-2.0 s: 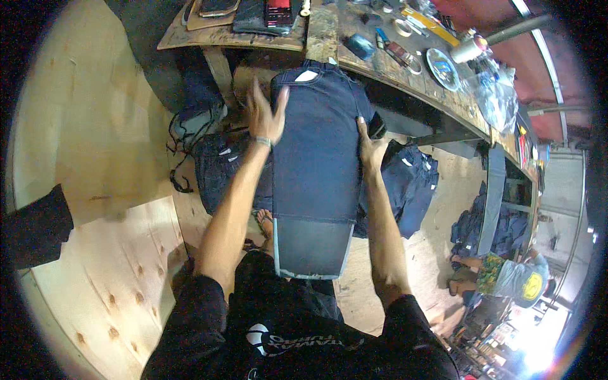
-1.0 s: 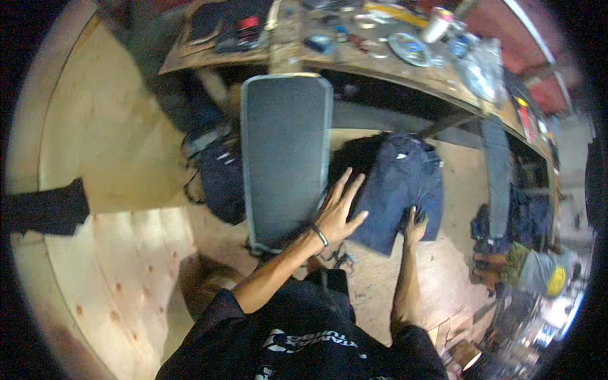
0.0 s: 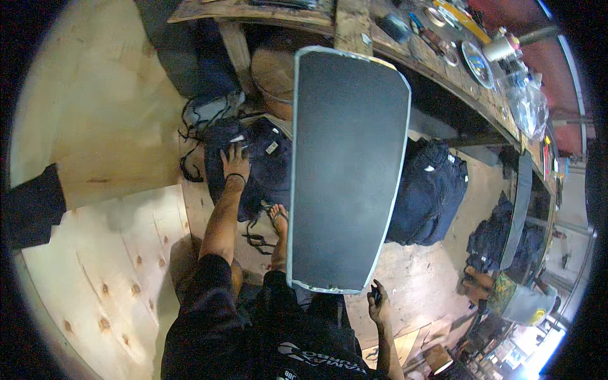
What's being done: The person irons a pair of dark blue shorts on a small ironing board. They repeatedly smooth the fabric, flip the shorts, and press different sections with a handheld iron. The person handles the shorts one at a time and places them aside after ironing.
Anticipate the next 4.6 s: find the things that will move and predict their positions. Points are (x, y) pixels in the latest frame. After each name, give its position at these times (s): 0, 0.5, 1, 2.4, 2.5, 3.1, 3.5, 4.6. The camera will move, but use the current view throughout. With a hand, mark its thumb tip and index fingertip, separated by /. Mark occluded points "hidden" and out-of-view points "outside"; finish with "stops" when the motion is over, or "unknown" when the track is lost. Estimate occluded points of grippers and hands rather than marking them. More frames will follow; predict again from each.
dark blue shorts: (258, 166) (222, 147) (303, 289) (323, 203) (324, 205) (335, 207) (343, 201) (341, 202)
small dark pressing pad: (376, 295) (358, 299) (352, 285) (376, 217) (380, 215) (383, 212) (316, 264) (340, 279)
left hand: (242, 160)/(244, 148) (254, 163)/(247, 150) (302, 305)/(287, 300) (356, 239)/(334, 194) (340, 204)/(330, 174) (349, 193)/(355, 182) (346, 179)/(360, 105) (346, 176)/(359, 102)
right hand: (369, 292)/(376, 280) (353, 297)/(358, 286) (340, 301)/(345, 289) (355, 213)/(379, 200) (355, 214)/(378, 200) (374, 203)/(391, 191) (327, 277)/(297, 251) (346, 282)/(323, 261)

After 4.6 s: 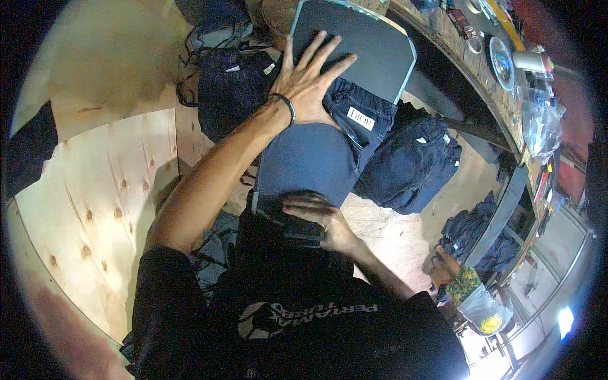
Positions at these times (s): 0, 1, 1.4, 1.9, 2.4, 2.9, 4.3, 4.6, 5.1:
dark blue shorts: (318, 147) (300, 189) (324, 156) (351, 125) (344, 130) (339, 131) (300, 208) (275, 174) (306, 120)
small dark pressing pad: (302, 223) (262, 182) (351, 132) (346, 178) (317, 221) (289, 219) (306, 220) (296, 219) (269, 207)
left hand: (330, 123)/(358, 55) (256, 207)/(250, 188) (335, 142)/(287, 77) (359, 102)/(339, 28) (365, 99)/(347, 30) (373, 99)/(372, 35) (244, 212)/(233, 197) (268, 201)/(275, 172) (355, 136)/(388, 82)
right hand: (308, 227)/(290, 201) (264, 173)/(264, 149) (354, 136)/(374, 108) (331, 193)/(325, 152) (314, 232)/(302, 203) (280, 223)/(269, 194) (312, 220)/(314, 197) (301, 215)/(305, 189) (291, 189)/(289, 161)

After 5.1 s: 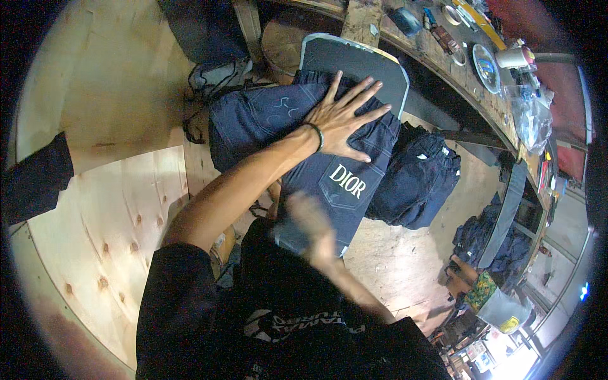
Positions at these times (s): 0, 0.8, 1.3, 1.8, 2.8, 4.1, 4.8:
dark blue shorts: (318, 152) (312, 156) (312, 149) (306, 165) (310, 199) (315, 152) (336, 161)
small dark pressing pad: (293, 233) (297, 238) (308, 254) (303, 193) (301, 218) (370, 134) (307, 221)
left hand: (362, 162)/(387, 110) (364, 155)/(383, 101) (362, 149)/(382, 95) (273, 186)/(264, 175) (300, 186)/(267, 155) (319, 151)/(311, 112) (342, 155)/(326, 77)
right hand: (310, 216)/(307, 190) (298, 251)/(284, 226) (311, 253)/(301, 230) (320, 193)/(317, 172) (295, 212)/(309, 182) (366, 153)/(385, 122) (314, 235)/(288, 213)

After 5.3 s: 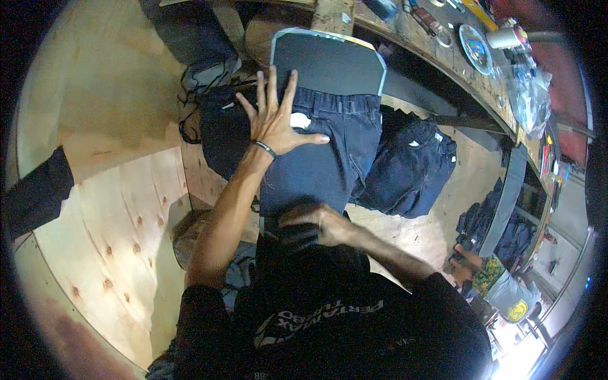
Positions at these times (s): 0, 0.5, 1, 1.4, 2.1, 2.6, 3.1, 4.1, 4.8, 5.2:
dark blue shorts: (318, 152) (319, 154) (316, 149) (301, 251) (416, 169) stops
dark blue shorts: (224, 131) (224, 131) (224, 131) (224, 131) (238, 130) (256, 141) (299, 256) (302, 143) (307, 147) (306, 137)
small dark pressing pad: (298, 233) (309, 238) (385, 146) (344, 262) (371, 241) (340, 267) (338, 250) (363, 171) (369, 169) (283, 199)
left hand: (323, 144)/(292, 70) (321, 139)/(292, 69) (289, 132)/(259, 106) (289, 267)/(289, 247) (241, 124)/(236, 117) (261, 170)/(264, 156) (284, 246)/(265, 243) (348, 143)/(358, 104) (338, 127)/(348, 112) (342, 122)/(337, 56)
right hand: (307, 231)/(283, 207) (308, 236)/(291, 214) (360, 145)/(386, 131) (335, 254)/(346, 241) (366, 236)/(375, 229) (333, 269)/(335, 255) (333, 252)/(332, 239) (340, 164)/(365, 156) (345, 164)/(381, 153) (298, 197)/(269, 171)

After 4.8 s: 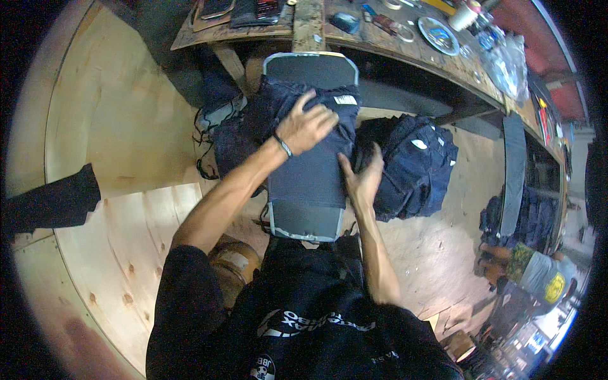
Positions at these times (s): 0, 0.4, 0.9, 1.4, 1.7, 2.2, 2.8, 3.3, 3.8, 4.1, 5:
dark blue shorts: (304, 147) (303, 139) (308, 140) (312, 140) (310, 138) (301, 148) (318, 182) (326, 126) (327, 122) (326, 123) (320, 124)
small dark pressing pad: (363, 160) (290, 196) (306, 186) (318, 192) (317, 223) (341, 123) (260, 168) (324, 81) (335, 140) (345, 128) (310, 179)
left hand: (328, 127)/(332, 112) (332, 123)/(315, 70) (332, 119)/(314, 66) (329, 117)/(311, 67) (329, 118)/(312, 68) (321, 112)/(296, 72) (269, 194)/(250, 174) (311, 96)/(274, 59) (340, 98)/(303, 52) (340, 96)/(304, 52) (346, 86)/(327, 47)
right hand: (340, 157)/(371, 144) (303, 194)/(275, 172) (309, 211)/(291, 195) (319, 216)/(305, 196) (321, 217)/(305, 192) (324, 148)/(325, 113) (267, 180)/(261, 141) (325, 95)/(332, 69) (334, 166)/(318, 137) (335, 173)/(325, 145) (310, 211)/(294, 187)

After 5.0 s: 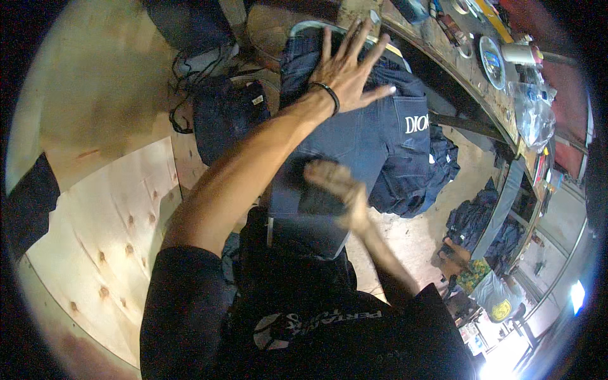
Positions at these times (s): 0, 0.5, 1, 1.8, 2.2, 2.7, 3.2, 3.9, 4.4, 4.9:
dark blue shorts: (351, 138) (351, 139) (352, 135) (311, 213) (289, 214) (315, 147) (317, 149) (319, 148) (323, 158) (308, 208)
small dark pressing pad: (321, 198) (303, 207) (342, 149) (356, 218) (308, 238) (271, 227) (289, 223) (292, 254) (307, 262) (274, 213)
left hand: (393, 94)/(388, 37) (389, 93)/(392, 50) (382, 84)/(377, 42) (266, 213)/(257, 195) (272, 217)/(275, 192) (361, 145)/(395, 87) (365, 141)/(390, 82) (359, 134)/(385, 78) (362, 134)/(389, 77) (271, 208)/(258, 190)
right hand: (315, 235)/(301, 206) (311, 230)/(291, 201) (329, 180)/(319, 142) (342, 219)/(365, 204) (313, 237)/(315, 217) (292, 219)/(290, 183) (290, 232)/(272, 208) (299, 257)/(277, 238) (310, 272)/(294, 248) (285, 207)/(275, 191)

